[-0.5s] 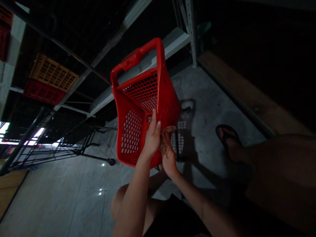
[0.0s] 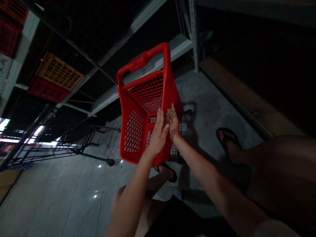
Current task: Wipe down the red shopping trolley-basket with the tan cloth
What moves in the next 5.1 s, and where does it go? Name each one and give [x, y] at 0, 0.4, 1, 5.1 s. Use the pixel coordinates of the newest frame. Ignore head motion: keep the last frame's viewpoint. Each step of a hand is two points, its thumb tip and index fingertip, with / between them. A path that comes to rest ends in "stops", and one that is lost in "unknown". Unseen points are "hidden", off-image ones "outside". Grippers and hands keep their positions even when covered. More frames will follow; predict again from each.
red shopping trolley-basket: [148, 111] [150, 109] [147, 112] [136, 111]
tan cloth: [168, 135] [166, 136] [177, 106] hidden
left hand: [168, 125]/[165, 109] [162, 127]/[162, 114] [163, 128]/[161, 114] [157, 117]/[157, 108]

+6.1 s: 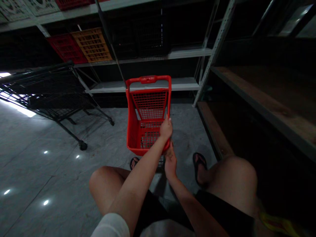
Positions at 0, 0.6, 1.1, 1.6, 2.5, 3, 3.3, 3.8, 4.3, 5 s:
red shopping trolley-basket: [149, 118] [155, 123] [166, 124] [168, 119] [161, 112] [163, 109] [164, 107] [171, 107] [172, 106] [170, 108]
tan cloth: hidden [176, 109] [191, 100] [206, 91] [199, 83] [197, 93] [187, 105] [198, 105] [201, 105] [196, 110]
left hand: [170, 119]/[167, 114] [174, 129]/[175, 123] [185, 138]/[186, 128] [185, 132]/[187, 125] [162, 128]/[163, 126] [148, 115]/[146, 117] [168, 105]/[167, 111] [173, 107]/[175, 109] [201, 113]/[196, 99] [189, 117]/[197, 107]

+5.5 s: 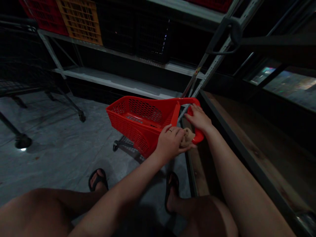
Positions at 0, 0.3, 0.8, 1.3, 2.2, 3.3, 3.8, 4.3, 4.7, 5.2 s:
red shopping trolley-basket: [152, 123] [151, 122] [153, 120] [151, 119] [155, 118] [164, 119] [161, 121] [159, 124] [158, 125] [156, 125]
tan cloth: [187, 137] [151, 128] [158, 131] [149, 129] [142, 139] [156, 132] [125, 114] [126, 121] [122, 114] [137, 121]
left hand: [193, 145]/[185, 134] [149, 128]/[151, 123] [159, 141]/[162, 130] [157, 135]/[151, 122] [151, 147]/[147, 136] [156, 120]/[160, 117] [155, 107]/[148, 110] [132, 103]/[130, 109] [159, 107]/[154, 106] [140, 113]/[140, 109]
right hand: [185, 114]/[189, 105] [184, 115]/[189, 104] [184, 114]/[187, 103] [182, 114]/[187, 104] [178, 113]/[181, 103] [184, 110]/[177, 107] [179, 113]/[178, 119] [173, 116]/[173, 121] stops

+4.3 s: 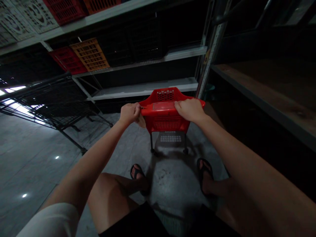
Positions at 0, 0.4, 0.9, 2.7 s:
red shopping trolley-basket: [167, 113] [166, 114] [165, 115] [157, 118]
tan cloth: [140, 119] [134, 114] [147, 117] [160, 133]
left hand: [140, 104]/[141, 109] [160, 99]/[158, 100] [148, 109]/[148, 106] [165, 140]/[167, 133]
right hand: [176, 102]/[180, 107] [174, 103]/[177, 108] [174, 103]/[178, 108] [166, 108]/[172, 113]

